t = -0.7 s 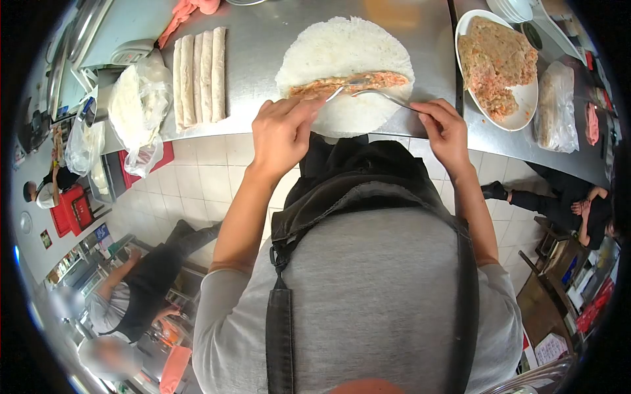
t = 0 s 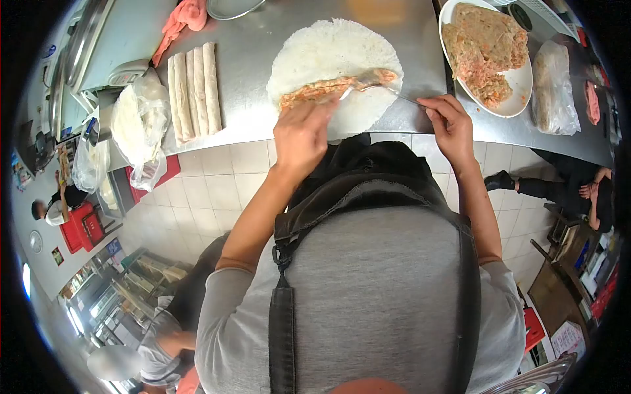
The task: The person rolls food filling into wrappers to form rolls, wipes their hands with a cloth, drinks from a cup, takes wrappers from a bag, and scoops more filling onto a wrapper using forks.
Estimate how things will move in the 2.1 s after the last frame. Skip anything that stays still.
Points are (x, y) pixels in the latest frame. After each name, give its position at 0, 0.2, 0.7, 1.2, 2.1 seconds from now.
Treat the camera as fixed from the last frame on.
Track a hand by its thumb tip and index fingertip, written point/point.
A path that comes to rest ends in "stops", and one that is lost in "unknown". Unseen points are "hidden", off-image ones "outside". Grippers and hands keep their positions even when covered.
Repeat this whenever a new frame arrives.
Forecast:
metal fork: (353, 87) (347, 70) (323, 95) (282, 91) (280, 117)
metal fork: (396, 94) (399, 91) (376, 92) (347, 107) (333, 109)
left hand: (323, 111)/(334, 98) (325, 100)/(334, 87) (297, 122)/(308, 109) (268, 126)/(273, 109) (257, 141)/(263, 130)
right hand: (429, 109)/(421, 99) (432, 109)/(424, 99) (412, 109)/(402, 99) (385, 117)/(375, 107) (370, 117)/(359, 108)

